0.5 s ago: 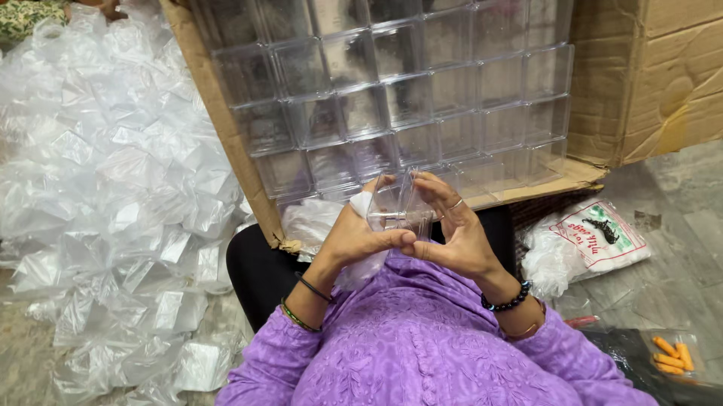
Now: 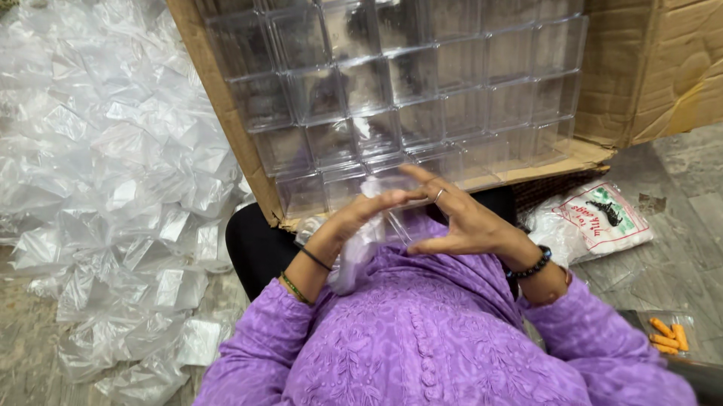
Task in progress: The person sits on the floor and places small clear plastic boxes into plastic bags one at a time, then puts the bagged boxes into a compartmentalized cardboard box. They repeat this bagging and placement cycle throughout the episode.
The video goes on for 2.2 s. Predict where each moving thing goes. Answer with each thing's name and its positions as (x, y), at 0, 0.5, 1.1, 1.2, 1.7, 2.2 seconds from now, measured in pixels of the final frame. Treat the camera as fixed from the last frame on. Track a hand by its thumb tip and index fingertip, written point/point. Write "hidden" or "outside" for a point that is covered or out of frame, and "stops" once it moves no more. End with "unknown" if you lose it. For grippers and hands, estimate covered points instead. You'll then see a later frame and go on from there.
small clear plastic box: (401, 214) (392, 200) (391, 202) (391, 198) stops
thin translucent plastic bag: (355, 250) (353, 232) stops
left hand: (393, 192)/(409, 194) (366, 195)/(373, 172) (368, 214)/(381, 178) (374, 215)/(384, 178) (376, 220)/(378, 176) (397, 238)/(377, 169)
right hand: (413, 252)/(405, 189) (408, 242)/(409, 184) (418, 191)/(419, 160) (411, 197)/(412, 165) (406, 202)/(409, 160) (397, 237)/(408, 175)

